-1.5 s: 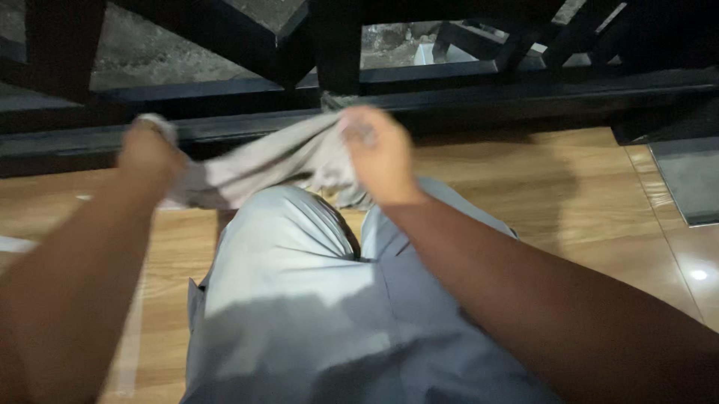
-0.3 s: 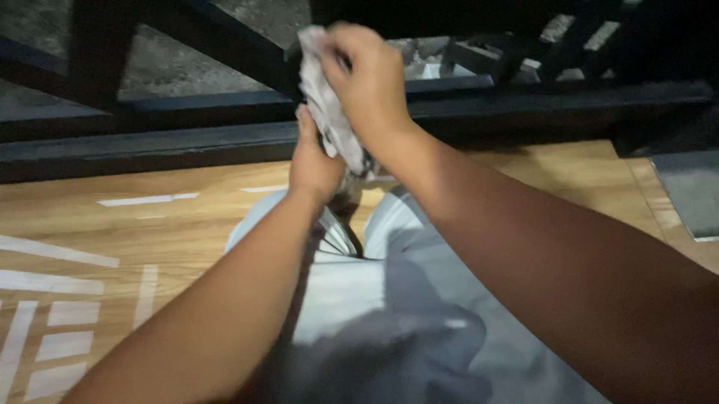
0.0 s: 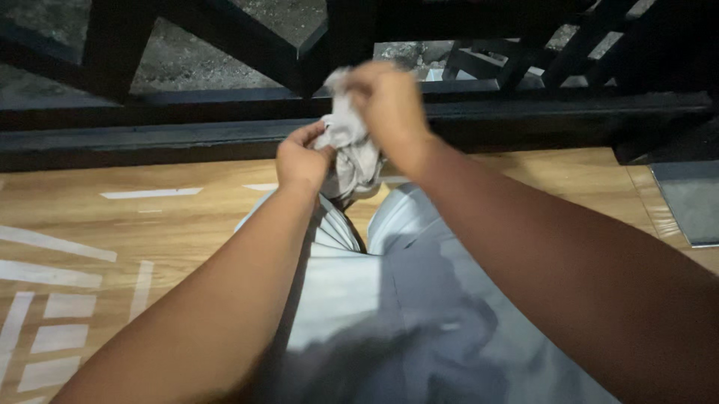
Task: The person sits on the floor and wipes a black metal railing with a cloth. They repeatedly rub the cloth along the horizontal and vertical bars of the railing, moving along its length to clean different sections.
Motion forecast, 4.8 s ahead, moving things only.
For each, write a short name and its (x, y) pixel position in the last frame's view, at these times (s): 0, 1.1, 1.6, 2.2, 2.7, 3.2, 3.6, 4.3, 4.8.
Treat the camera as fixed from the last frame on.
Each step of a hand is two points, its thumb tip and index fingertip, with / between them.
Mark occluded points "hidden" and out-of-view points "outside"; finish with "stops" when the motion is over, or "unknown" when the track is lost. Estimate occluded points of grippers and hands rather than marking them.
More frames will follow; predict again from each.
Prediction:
light gray cloth: (352, 144) (372, 115) (350, 132) (201, 129) (199, 152) (219, 148) (280, 175) (261, 168) (292, 195)
left hand: (337, 149)/(325, 124) (320, 6)/outside outside (110, 21)/(101, 17) (102, 50)/(74, 33) (129, 65)/(84, 38) (256, 106)/(221, 90) (198, 118)/(165, 94) (315, 146)/(288, 98)
right hand: (356, 88)/(347, 76) (454, 104)/(427, 87) (412, 143)/(384, 131) (266, 115)/(255, 106) (302, 166)/(291, 161) (326, 172)/(305, 165) (347, 175)/(331, 169) (348, 179)/(332, 174) (346, 184)/(336, 175)

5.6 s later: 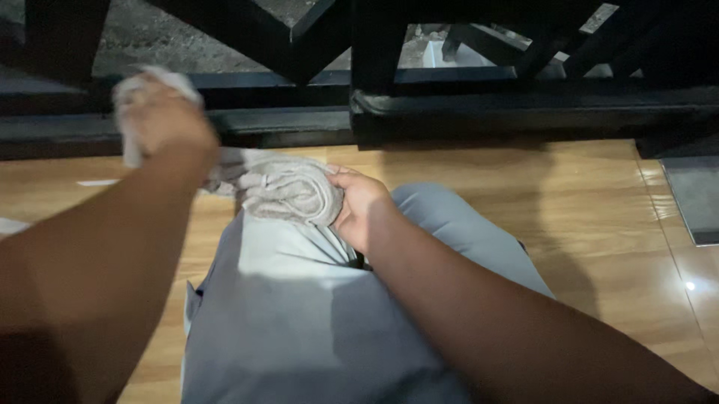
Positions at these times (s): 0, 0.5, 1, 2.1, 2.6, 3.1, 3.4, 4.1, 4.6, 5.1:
light gray cloth: (247, 177) (252, 150) (325, 191) (203, 175) (44, 123) (221, 180) (270, 226) (55, 372) hidden outside
left hand: (196, 126)/(157, 77) (312, 145)/(323, 95) (321, 124)/(315, 71) (107, 151)/(132, 131) outside (205, 176)/(204, 165) (244, 223)/(241, 227) outside unknown
right hand: (331, 174)/(320, 165) (339, 183)/(323, 168) (339, 181)/(322, 168) (252, 169)/(218, 157) (7, 69)/outside (209, 144)/(189, 130) (264, 185)/(247, 169) (126, 276)/(114, 272) outside outside

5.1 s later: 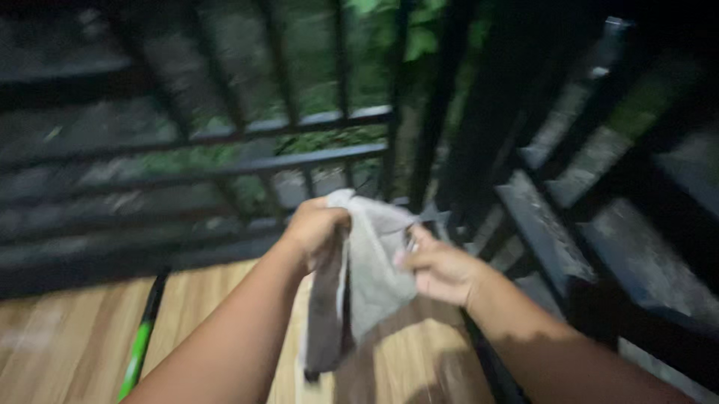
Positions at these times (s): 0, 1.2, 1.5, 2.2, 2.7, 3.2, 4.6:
light gray cloth: (362, 269) (453, 260) (438, 329) (441, 344) (477, 314) (470, 314) (461, 248)
left hand: (353, 221)/(358, 217) (445, 235)/(456, 227) (460, 298)/(478, 306) (477, 322)/(463, 338) (485, 297)/(482, 315) (491, 281)/(491, 294) (477, 242)/(476, 256)
right hand: (403, 246)/(389, 223) (516, 245)/(498, 239) (507, 282)/(510, 280) (497, 307)/(508, 300) (513, 278)/(526, 274) (511, 267)/(521, 260) (485, 210)/(493, 198)

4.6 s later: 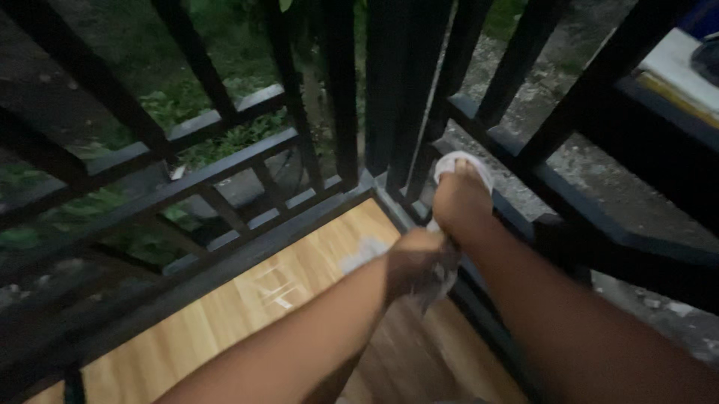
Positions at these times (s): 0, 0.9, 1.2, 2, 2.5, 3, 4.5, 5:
light gray cloth: (436, 241) (408, 224) (419, 241) (445, 236) (466, 299) (493, 331) (536, 363) (542, 363)
left hand: (452, 232)/(455, 245) (403, 201)/(397, 198) (413, 194)/(411, 197) (449, 203)/(448, 210) (463, 321)/(467, 304) (463, 331)/(459, 313) (530, 365)/(528, 340) (562, 385)/(544, 370)
right hand: (445, 189)/(447, 172) (421, 149)/(428, 120) (404, 162)/(420, 131) (442, 140)/(443, 126) (493, 290)/(501, 258) (534, 348)/(533, 327) (587, 356)/(614, 338) (599, 346)/(610, 338)

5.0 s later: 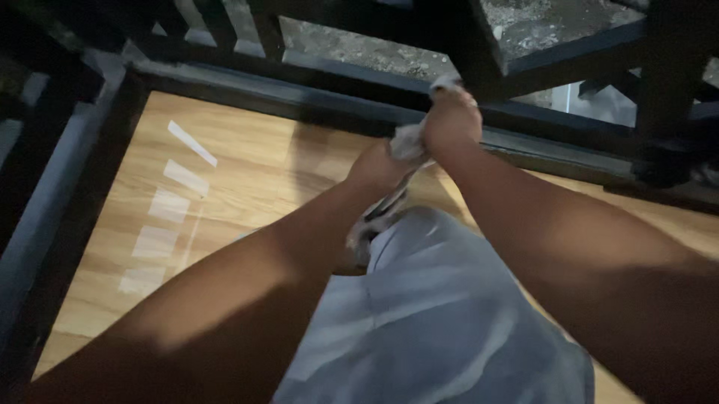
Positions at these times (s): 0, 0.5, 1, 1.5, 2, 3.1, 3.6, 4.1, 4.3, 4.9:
light gray cloth: (404, 163) (333, 203) (371, 187) (417, 184) (355, 186) (342, 186) (365, 137) (371, 130) (362, 141) (391, 157)
left hand: (423, 164)/(408, 166) (320, 172)/(301, 181) (379, 189)/(365, 191) (416, 192)/(403, 183) (352, 170)/(346, 181) (346, 184)/(339, 185) (363, 155)/(366, 145) (361, 156)/(351, 150) (360, 161)/(354, 152) (385, 176)/(378, 163)
right hand: (433, 118)/(436, 105) (330, 118)/(332, 92) (382, 140)/(381, 109) (434, 150)/(446, 120) (345, 112)/(347, 77) (341, 133)/(340, 107) (373, 43)/(374, 44) (395, 71)/(395, 66) (368, 57)/(368, 50) (401, 72)/(406, 39)

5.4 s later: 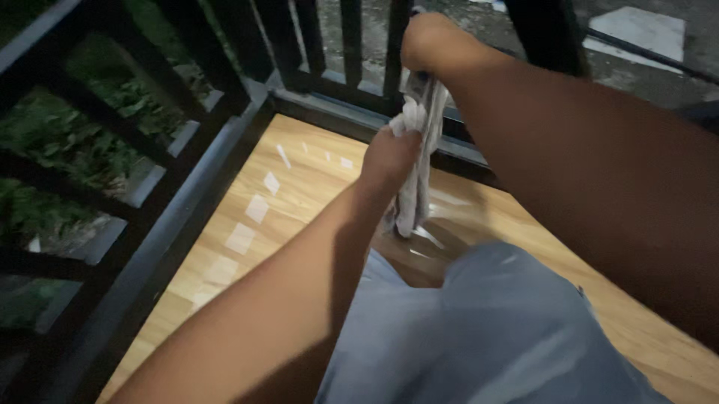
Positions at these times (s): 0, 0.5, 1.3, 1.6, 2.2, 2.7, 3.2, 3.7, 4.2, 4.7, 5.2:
light gray cloth: (419, 135) (416, 137) outside outside outside outside (420, 130) (389, 42) (394, 96) (363, 116) (389, 121)
left hand: (418, 136)/(417, 137) (413, 135)/(404, 135) outside unknown
right hand: (418, 58)/(422, 46) (419, 66)/(421, 59) outside outside outside outside (508, 102)/(507, 78) outside (390, 16)/outside (377, 52)/(378, 57) (455, 126)/(441, 97)

